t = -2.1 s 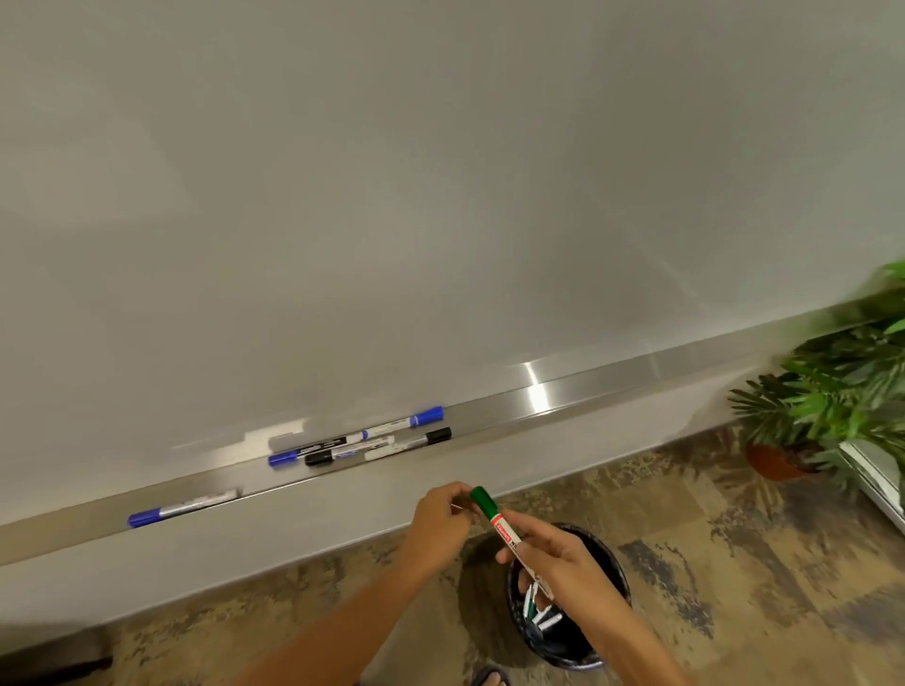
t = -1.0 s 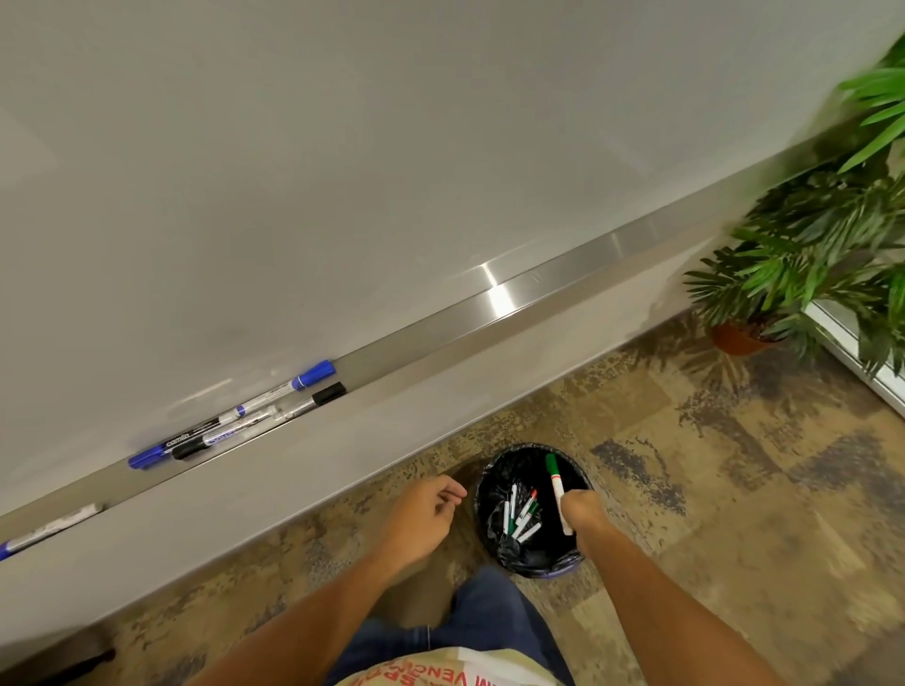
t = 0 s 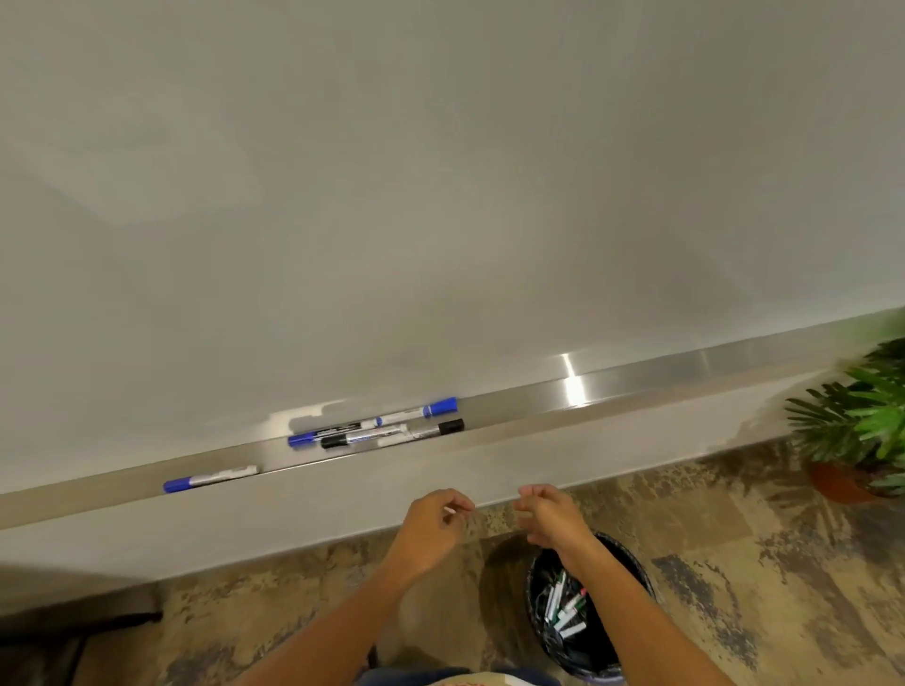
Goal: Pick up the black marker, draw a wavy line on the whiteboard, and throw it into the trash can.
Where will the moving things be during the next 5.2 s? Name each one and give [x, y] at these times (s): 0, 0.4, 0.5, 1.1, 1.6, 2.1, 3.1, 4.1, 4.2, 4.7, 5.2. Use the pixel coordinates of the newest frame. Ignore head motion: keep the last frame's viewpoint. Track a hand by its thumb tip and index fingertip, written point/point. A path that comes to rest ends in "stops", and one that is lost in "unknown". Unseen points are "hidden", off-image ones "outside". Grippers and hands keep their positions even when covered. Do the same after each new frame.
black-capped white marker: [420, 434] [420, 434] [420, 434] [418, 432] [396, 420] [312, 401] [258, 436] hidden hidden hidden outside
left hand: [455, 512]/[471, 507] [338, 457]/[352, 450] [308, 453]/[320, 447] [243, 453]/[255, 445] [241, 443]/[251, 434] [278, 426]/[285, 421] [169, 457]/[176, 504] unknown
right hand: [517, 490]/[513, 491] [434, 429]/[429, 422] [420, 431]/[416, 418] [395, 456]/[407, 431] [389, 426]/[375, 424] [295, 400]/[301, 388] [244, 425]/[214, 438] unknown

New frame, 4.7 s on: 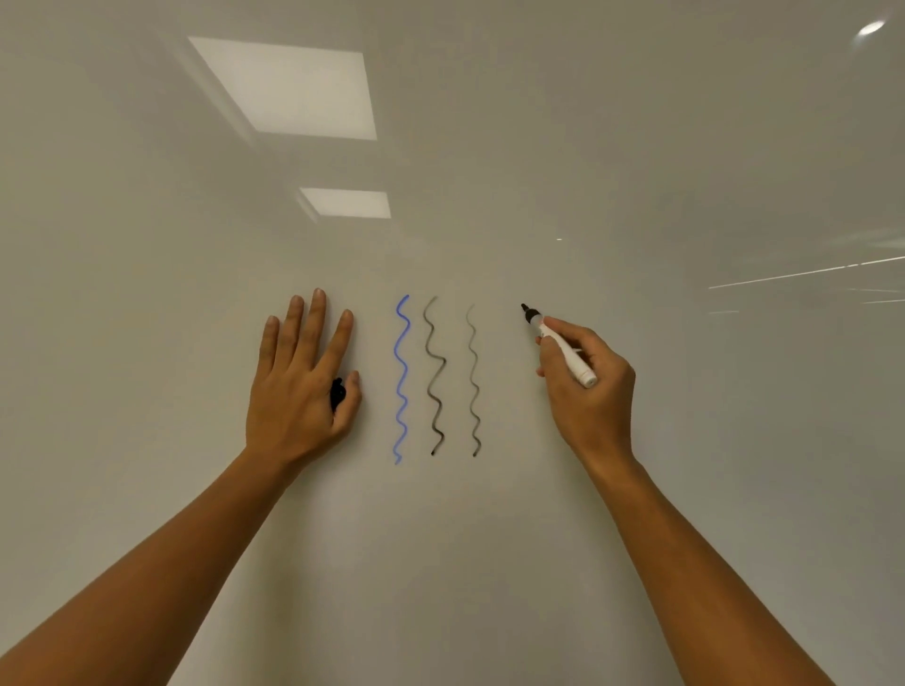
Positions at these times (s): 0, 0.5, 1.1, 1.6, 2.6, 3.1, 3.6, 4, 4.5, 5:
black-capped white marker: [560, 345] [560, 414] [561, 482] [556, 574] outside outside outside outside outside outside
left hand: [348, 370]/[340, 311] [347, 370]/[339, 311] [347, 378]/[336, 319] [323, 447]/[340, 415] outside outside outside outside outside outside
right hand: [550, 342]/[547, 324] [551, 412]/[547, 391] [547, 478]/[546, 455] [543, 567]/[532, 550] outside outside outside outside outside outside

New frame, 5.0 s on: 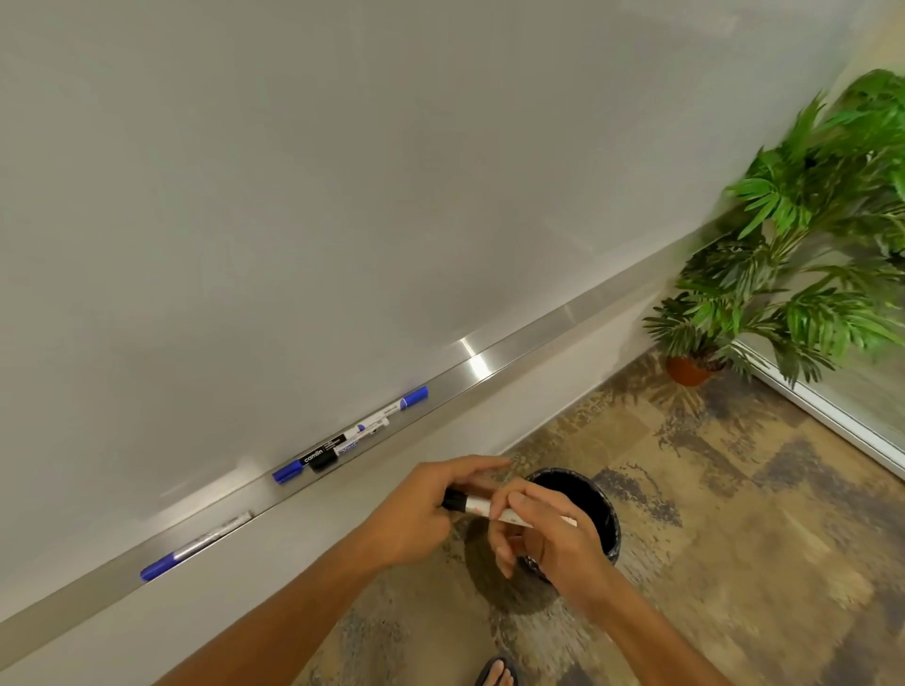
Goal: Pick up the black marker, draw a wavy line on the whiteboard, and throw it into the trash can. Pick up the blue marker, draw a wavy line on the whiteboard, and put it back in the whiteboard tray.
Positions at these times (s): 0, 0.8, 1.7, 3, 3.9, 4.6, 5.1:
black-capped white marker: [506, 512] [533, 504] [579, 491] hidden hidden hidden hidden
blue-capped white marker: [197, 546] [197, 546] [197, 546] [197, 546] [197, 546] [203, 541] [165, 555]
left hand: [443, 511]/[501, 463] [490, 483]/[498, 476] [489, 464]/[491, 461] [392, 477]/[388, 469] [156, 571]/[160, 560] [83, 621]/[87, 599] [119, 566]/[116, 587]
right hand: [504, 495]/[486, 516] [534, 513]/[535, 524] [584, 511]/[589, 515] [450, 458]/[445, 450] [216, 538]/[193, 524] [176, 555]/[177, 548] [119, 591]/[128, 585]

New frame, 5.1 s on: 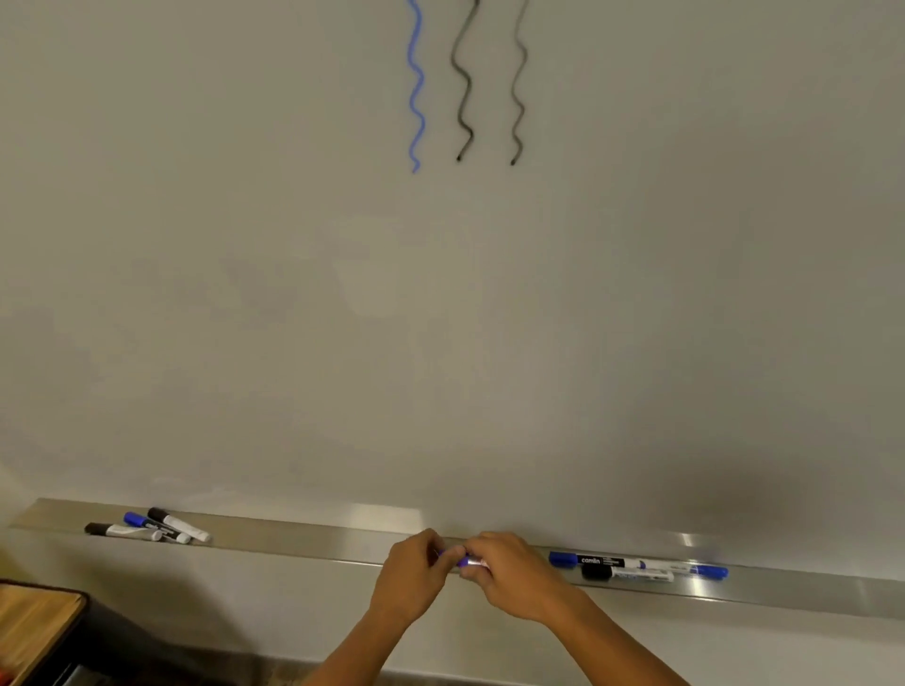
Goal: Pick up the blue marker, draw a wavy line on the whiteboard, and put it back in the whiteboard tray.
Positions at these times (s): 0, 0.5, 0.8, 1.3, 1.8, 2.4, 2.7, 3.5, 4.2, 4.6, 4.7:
blue-capped white marker: [479, 563] [494, 576] [489, 540] [535, 330] [533, 167] outside outside [616, 76] [609, 227] [576, 267] [554, 283]
left hand: [465, 550]/[451, 563] [483, 561]/[458, 608] [464, 521]/[430, 552] [347, 313]/[293, 332] [304, 12]/outside [344, 15]/outside [344, 16]/outside [343, 17]/outside [343, 21]/outside [342, 115]/[317, 20] [343, 144]/[320, 58]
right hand: [462, 569]/[462, 568] [473, 587]/[480, 598] [471, 544]/[468, 557] [524, 335]/[509, 287] [503, 195]/[520, 118] outside outside [583, 44]/[576, 26] [576, 206]/[568, 193] [548, 243]/[532, 231] [538, 262]/[510, 244]

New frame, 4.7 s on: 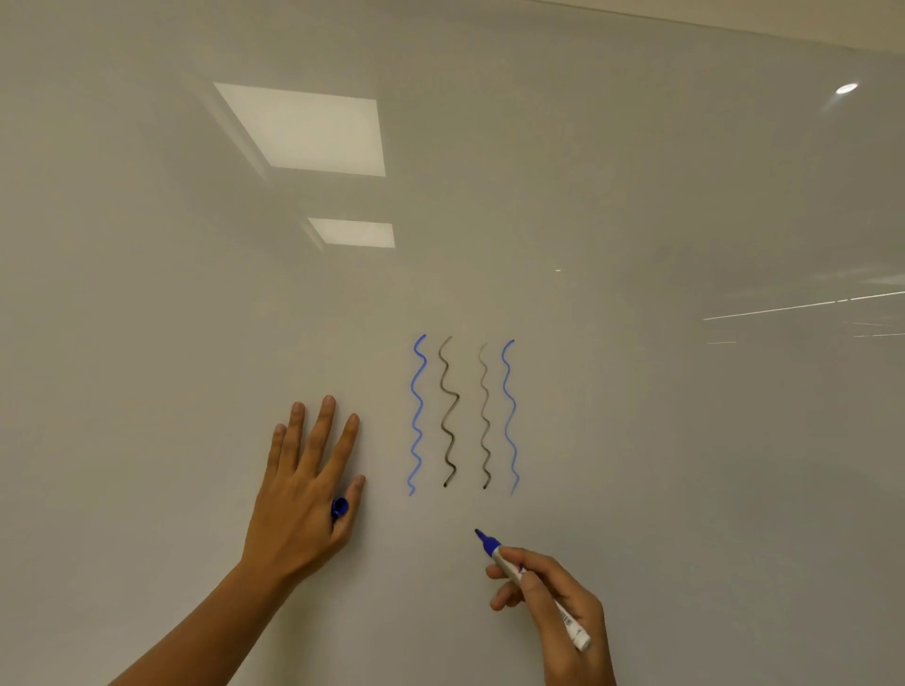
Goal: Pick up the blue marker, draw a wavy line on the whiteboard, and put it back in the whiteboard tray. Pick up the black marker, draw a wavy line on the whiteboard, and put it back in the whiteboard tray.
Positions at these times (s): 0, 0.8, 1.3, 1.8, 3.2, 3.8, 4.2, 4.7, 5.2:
blue-capped white marker: [533, 590] outside outside outside outside outside outside outside outside
left hand: [357, 475]/[348, 417] outside outside outside outside outside outside outside outside
right hand: [525, 579]/[498, 560] outside outside outside outside outside outside outside outside

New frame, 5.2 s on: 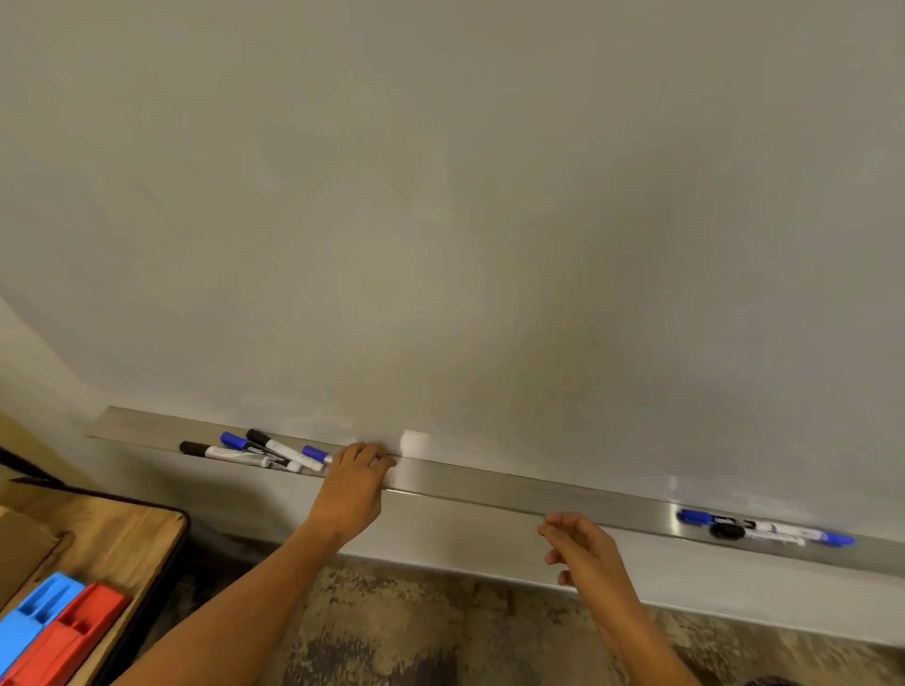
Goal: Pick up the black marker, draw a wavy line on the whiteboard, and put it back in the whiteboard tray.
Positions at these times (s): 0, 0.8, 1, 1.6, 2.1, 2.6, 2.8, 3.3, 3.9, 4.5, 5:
black-capped marker with blue print: [758, 535] [758, 535] [758, 535] [748, 545] [756, 538] [742, 536] [731, 546] [727, 574] [866, 509] outside outside
left hand: [373, 492]/[392, 469] [641, 521]/[650, 512] [683, 527]/[690, 518] [723, 527]/[726, 520] [732, 517]/[731, 504] [730, 530]/[708, 523] [721, 542]/[691, 535] [723, 575]/[679, 557] [682, 448]/[629, 444] outside/[869, 20] outside
right hand: [548, 529]/[543, 524] [720, 541]/[712, 528] [752, 539]/[744, 523] [743, 548]/[732, 536] [751, 540]/[738, 529] [730, 538]/[714, 526] [725, 549]/[710, 544] [716, 574]/[702, 570] [847, 496]/[817, 437] outside unknown

